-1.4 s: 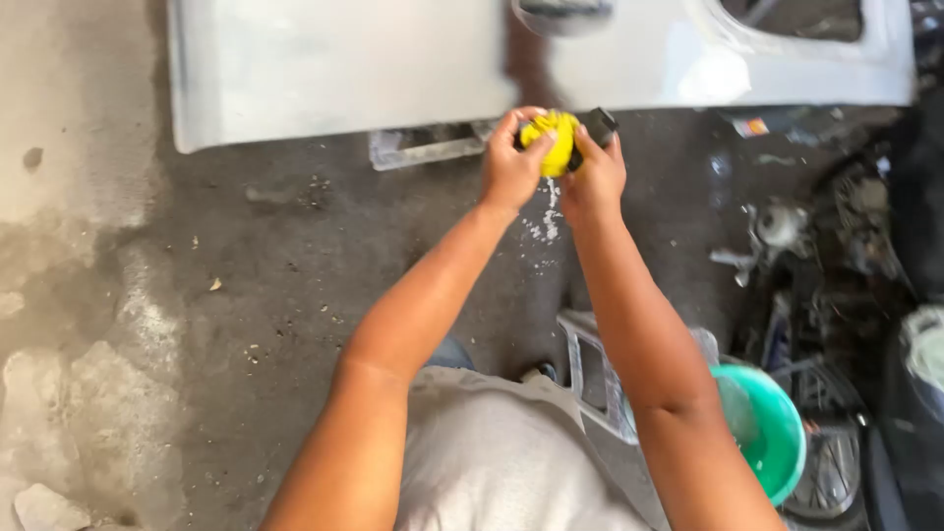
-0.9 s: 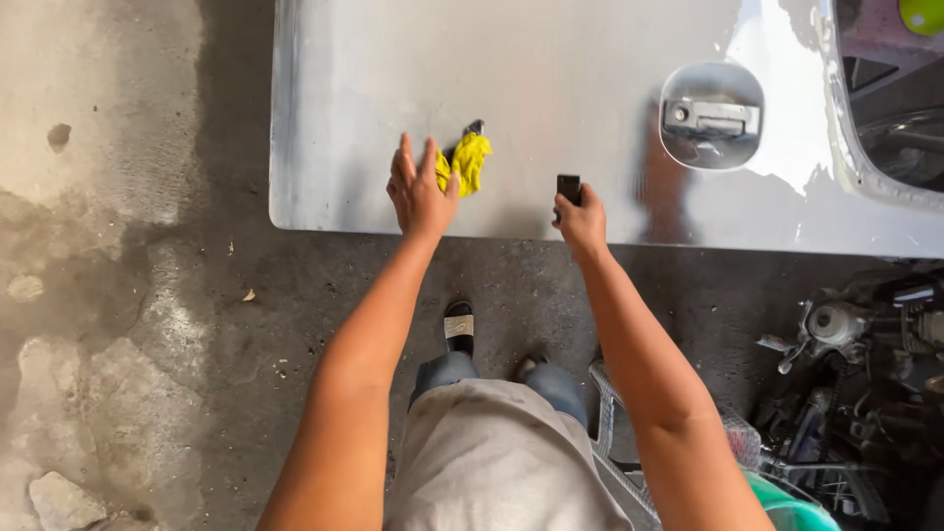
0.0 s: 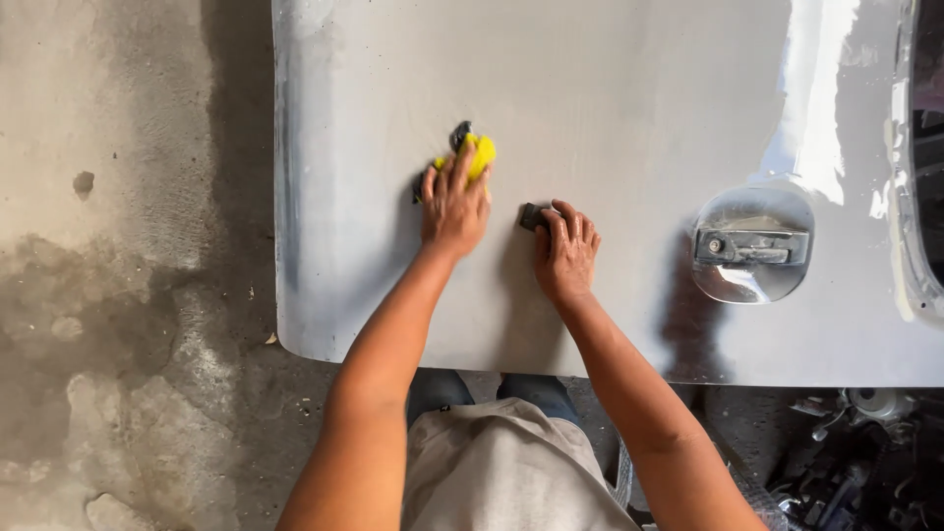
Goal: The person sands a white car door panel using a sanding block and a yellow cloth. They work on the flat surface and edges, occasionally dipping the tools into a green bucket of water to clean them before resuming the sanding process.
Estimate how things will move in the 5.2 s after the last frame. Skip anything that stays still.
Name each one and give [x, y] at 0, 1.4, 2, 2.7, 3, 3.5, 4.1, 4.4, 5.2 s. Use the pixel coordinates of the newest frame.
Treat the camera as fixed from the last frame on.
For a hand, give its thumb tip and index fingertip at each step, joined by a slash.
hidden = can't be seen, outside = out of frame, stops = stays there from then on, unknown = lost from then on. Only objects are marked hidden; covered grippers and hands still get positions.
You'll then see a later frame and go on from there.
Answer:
yellow and gray cloth: [463, 158] [462, 93] [428, 155] outside outside [405, 18] outside outside outside
black sanding block: [534, 217] [577, 184] [522, 175] [484, 148] [464, 136] [413, 118] outside [366, 112] outside
left hand: [488, 195]/[490, 168] [451, 131]/[473, 113] [408, 192]/[438, 173] outside outside outside/[409, 15] outside outside outside
right hand: [541, 231]/[544, 213] [579, 199]/[582, 180] [513, 184]/[525, 176] [471, 152]/[482, 144] [451, 136]/[463, 131] [401, 113]/[412, 114] outside [369, 97]/[371, 103] outside

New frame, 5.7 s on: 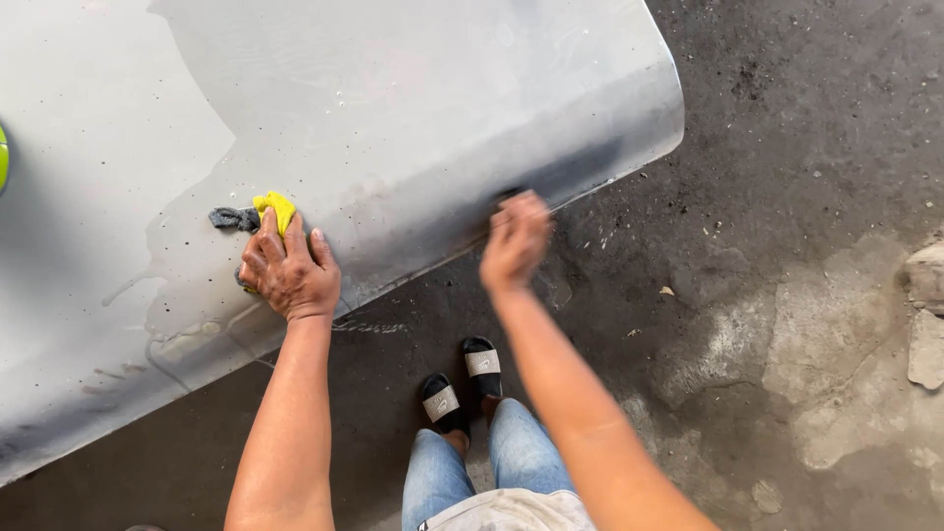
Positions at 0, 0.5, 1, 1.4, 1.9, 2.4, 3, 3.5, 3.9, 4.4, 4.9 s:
yellow and gray cloth: [265, 221] [264, 219] [268, 209] [277, 208] [557, 188] [553, 174] [552, 164] [551, 164] [550, 163] [553, 165] [563, 164]
black sanding block: [509, 199] [588, 161] [613, 138] [621, 154] [623, 166] [647, 136] [598, 142] [593, 152] [605, 123] [657, 124] [604, 161]
left hand: [316, 234]/[297, 216] [317, 232]/[296, 214] [320, 227]/[301, 212] [326, 231]/[312, 213] [560, 229]/[578, 205] [547, 206]/[569, 185] [549, 198]/[566, 177] [548, 197]/[566, 177] [550, 195]/[566, 177] [555, 196]/[569, 178] [571, 192]/[580, 174]
right hand: [506, 209]/[504, 201] [572, 172]/[577, 166] [607, 146]/[612, 139] [615, 165]/[622, 160] [620, 178]/[625, 170] [642, 149]/[647, 143] [596, 160]/[598, 147] [601, 164]/[597, 158] [610, 137]/[607, 132] [643, 138]/[650, 127] [618, 169]/[619, 159]

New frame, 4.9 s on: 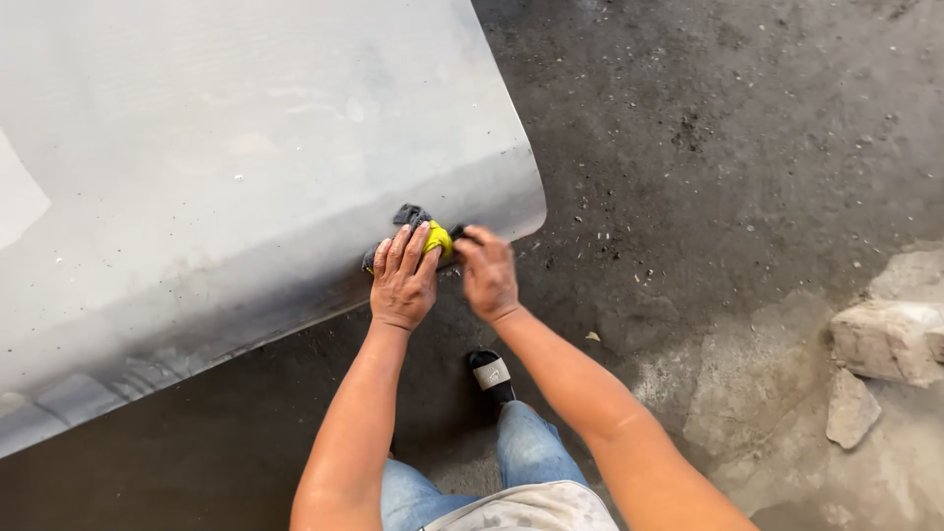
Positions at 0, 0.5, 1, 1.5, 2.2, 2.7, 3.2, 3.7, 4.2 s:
yellow and gray cloth: [420, 236] [306, 243] [302, 240] [310, 235] [220, 276] [231, 268] stops
black sanding block: [460, 235] [434, 222] [362, 231] [367, 199] [369, 216] [311, 248] [353, 219] [495, 185] [529, 203]
left hand: [431, 264]/[437, 246] [327, 262]/[311, 242] [323, 265]/[306, 241] [331, 267]/[317, 243] [256, 294]/[232, 274] [268, 290]/[248, 270] stops
right hand: [477, 242]/[474, 233] [460, 216]/[450, 206] [386, 237]/[372, 225] [380, 214]/[379, 197] [374, 230]/[372, 222] [326, 258]/[324, 246] [352, 234]/[349, 222] [480, 201]/[485, 188] [528, 214]/[532, 205]

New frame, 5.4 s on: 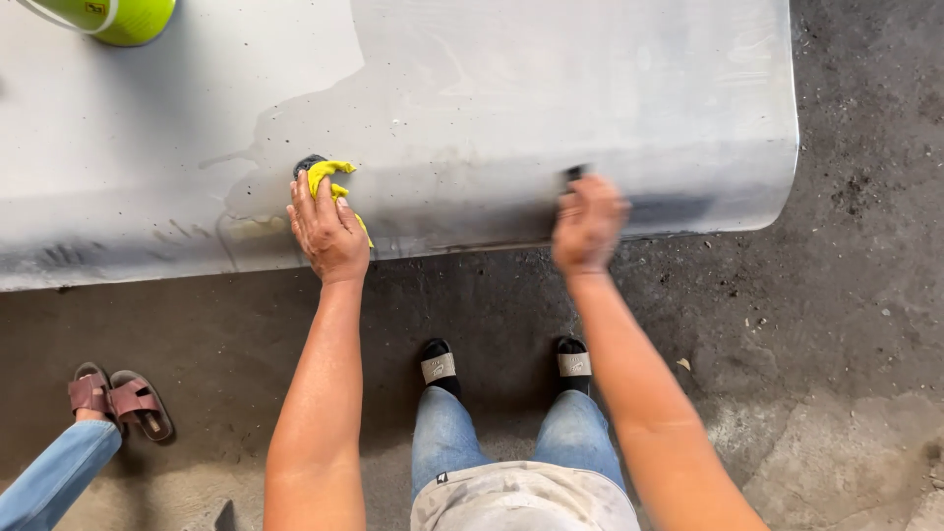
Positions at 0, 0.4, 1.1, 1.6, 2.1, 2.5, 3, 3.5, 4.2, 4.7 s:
yellow and gray cloth: [323, 181] [314, 176] [296, 170] [296, 170] [297, 172] [238, 161] [239, 148] [249, 157] [243, 158] [242, 151]
black sanding block: [575, 177] [365, 178] [352, 182] [328, 184] [414, 158] [474, 159] [451, 153] [375, 162] [513, 174] [440, 206]
left hand: [340, 203]/[322, 177] [331, 203]/[314, 177] [319, 195]/[303, 169] [322, 200]/[306, 173] [309, 203]/[301, 173] [273, 190]/[254, 158] [270, 190]/[256, 153] [276, 196]/[265, 161] stops
right hand: [567, 190]/[571, 180] [371, 200]/[371, 186] [364, 203]/[355, 187] [341, 212]/[328, 193] [418, 179]/[409, 163] [461, 174]/[465, 162] [441, 168]/[448, 161] [378, 182]/[368, 168] [483, 182]/[490, 173] [438, 220]/[439, 207]

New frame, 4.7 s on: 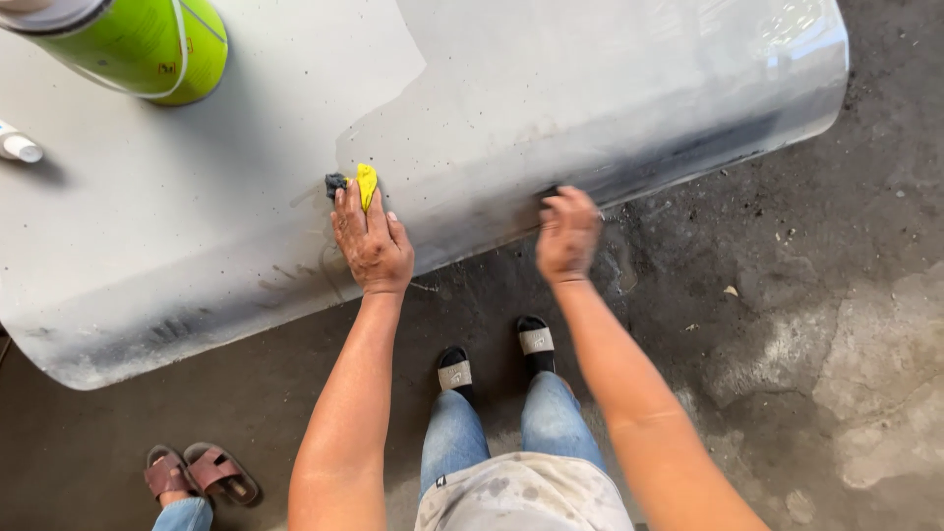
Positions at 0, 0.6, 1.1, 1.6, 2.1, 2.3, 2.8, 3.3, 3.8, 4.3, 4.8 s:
black sanding block: [549, 196] [615, 188] [560, 199] [521, 220] [454, 240] [610, 178] [623, 162] [580, 165] [501, 222] [453, 217] [463, 173]
right hand: [547, 210]/[550, 197] [585, 198]/[591, 191] [558, 208]/[559, 198] [520, 233]/[519, 222] [469, 252]/[454, 249] [587, 188]/[598, 181] [608, 171]/[619, 164] [577, 178]/[579, 167] [520, 233]/[506, 232] [471, 229]/[468, 214] [474, 191]/[458, 177]

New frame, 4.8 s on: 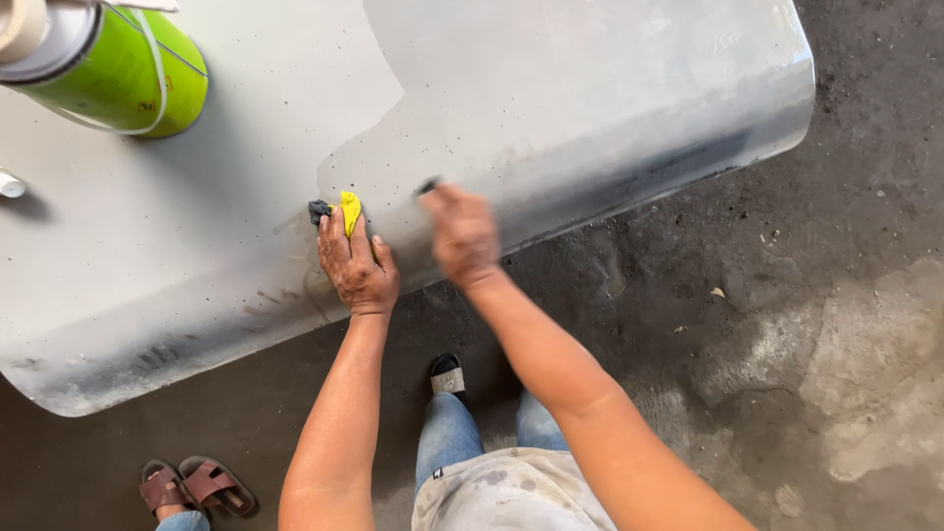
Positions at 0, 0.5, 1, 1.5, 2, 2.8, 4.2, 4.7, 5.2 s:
yellow and gray cloth: [341, 212] [343, 207] [432, 143] [417, 120] outside [340, 81] [346, 55] [348, 48] [345, 23]
black sanding block: [429, 189] [502, 121] [578, 90] [483, 25] [448, 48] [396, 89] outside [386, 21] [427, 118]
left hand: [376, 239]/[356, 215] [379, 236]/[359, 209] [445, 176]/[451, 146] [419, 162]/[431, 130] outside [352, 107]/[341, 74] [362, 82]/[353, 45] [361, 74]/[353, 38] [355, 46]/[346, 9]
right hand: [442, 207]/[424, 193] [501, 136]/[492, 125] [571, 114]/[573, 96] [487, 47]/[477, 29] [467, 73]/[451, 54] [428, 97]/[403, 93] outside [418, 31]/[397, 24] [462, 116]/[431, 100]

